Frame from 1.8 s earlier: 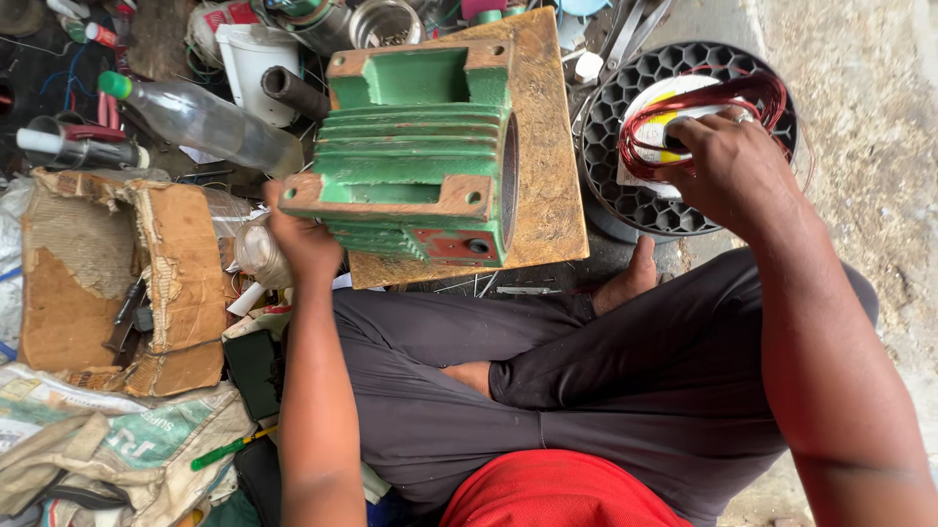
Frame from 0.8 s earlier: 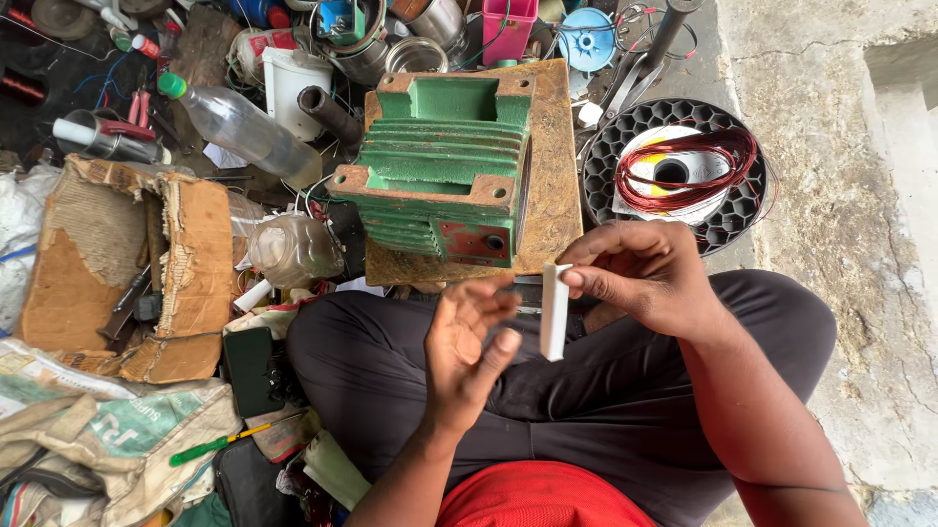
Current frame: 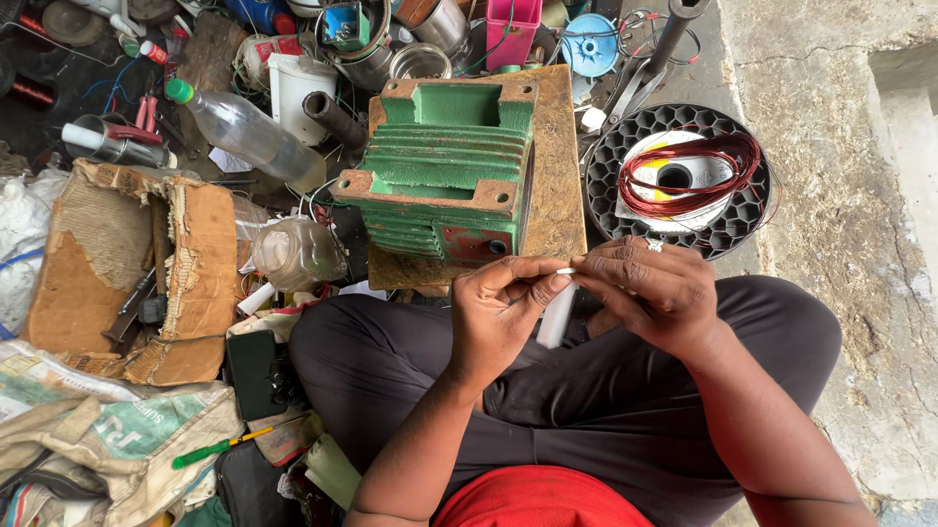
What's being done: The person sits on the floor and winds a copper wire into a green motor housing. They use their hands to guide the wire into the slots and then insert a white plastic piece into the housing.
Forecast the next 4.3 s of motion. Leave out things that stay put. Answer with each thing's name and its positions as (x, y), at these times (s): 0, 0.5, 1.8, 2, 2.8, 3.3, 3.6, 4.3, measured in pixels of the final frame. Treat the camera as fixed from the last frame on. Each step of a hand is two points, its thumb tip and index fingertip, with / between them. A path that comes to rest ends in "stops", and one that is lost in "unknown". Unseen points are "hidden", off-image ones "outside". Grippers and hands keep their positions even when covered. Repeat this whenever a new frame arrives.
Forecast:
white plastic strip: (557, 312) (562, 306) (585, 319) (595, 315) (588, 304) (583, 298) (593, 285) (614, 256)
left hand: (563, 281)/(563, 264) (565, 273)/(567, 263) (589, 295)/(581, 281) (584, 296)/(576, 285) (591, 296)/(584, 290) (568, 284)/(563, 276) (575, 280)/(573, 266) (560, 307)/(562, 287)
right hand: (581, 283)/(582, 258) (586, 279)/(591, 266) (597, 283)/(603, 277) (605, 282)/(609, 275) (600, 295)/(607, 281) (612, 294)/(612, 264) (592, 283)/(586, 272) (581, 309)/(591, 302)

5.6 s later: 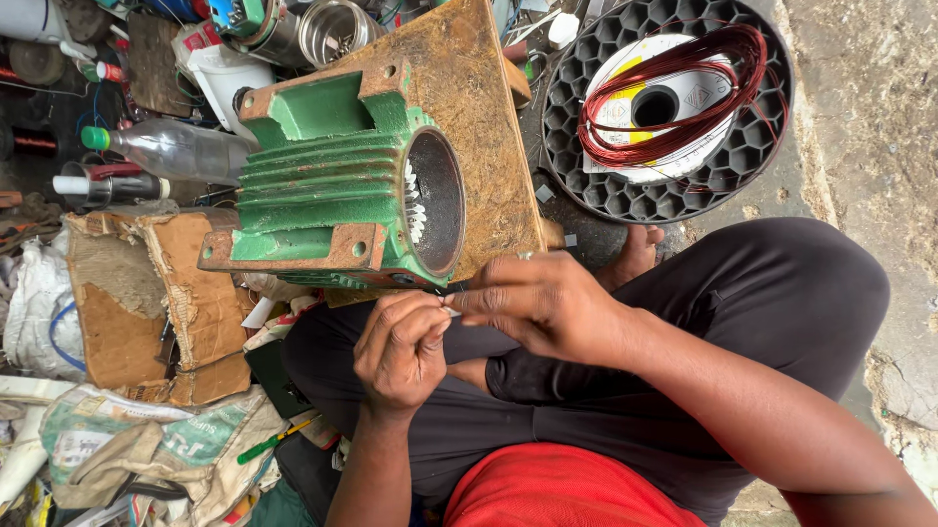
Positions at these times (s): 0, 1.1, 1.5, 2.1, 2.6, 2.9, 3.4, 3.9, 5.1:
left hand: (450, 309)/(437, 305) (306, 280)/(290, 272) (317, 278)/(298, 268) (321, 283)/(297, 268) (341, 282)/(308, 264) (345, 283)/(309, 263) (351, 280)/(313, 258) (358, 284)/(321, 262) (365, 292)/(320, 263)
right hand: (482, 320)/(454, 302) (438, 218)/(424, 206) (433, 214)/(431, 200) (439, 215)/(425, 196) (431, 224)/(428, 203) (441, 219)/(428, 207) (447, 224)/(429, 207) (448, 224)/(430, 209) (444, 226)/(445, 212)

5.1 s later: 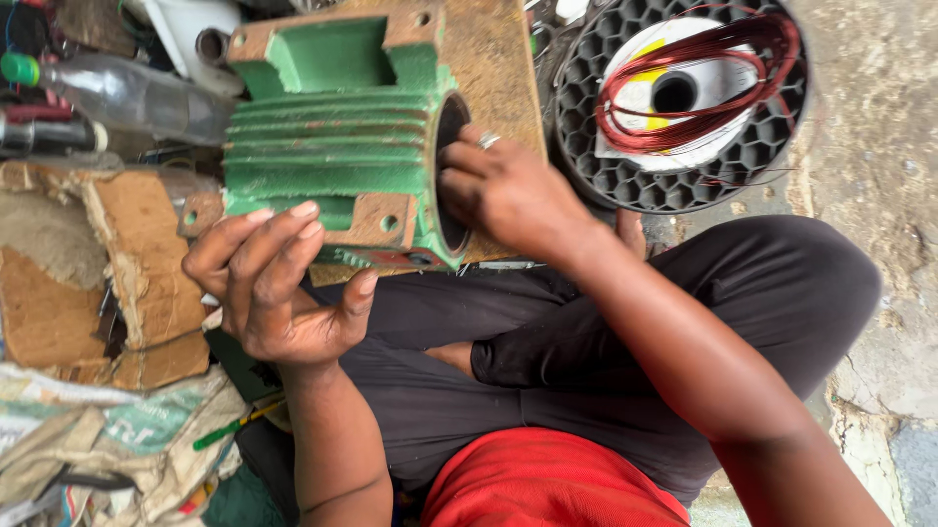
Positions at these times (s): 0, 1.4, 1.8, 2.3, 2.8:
left hand: (374, 268)/(320, 233) (286, 210)/(260, 185) (306, 214)/(269, 186) (304, 219)/(266, 193) (300, 221)/(263, 199)
right hand: (451, 200)/(453, 185) (434, 195)/(431, 179) (435, 191)/(429, 176) (445, 197)/(427, 184) (448, 191)/(434, 173)

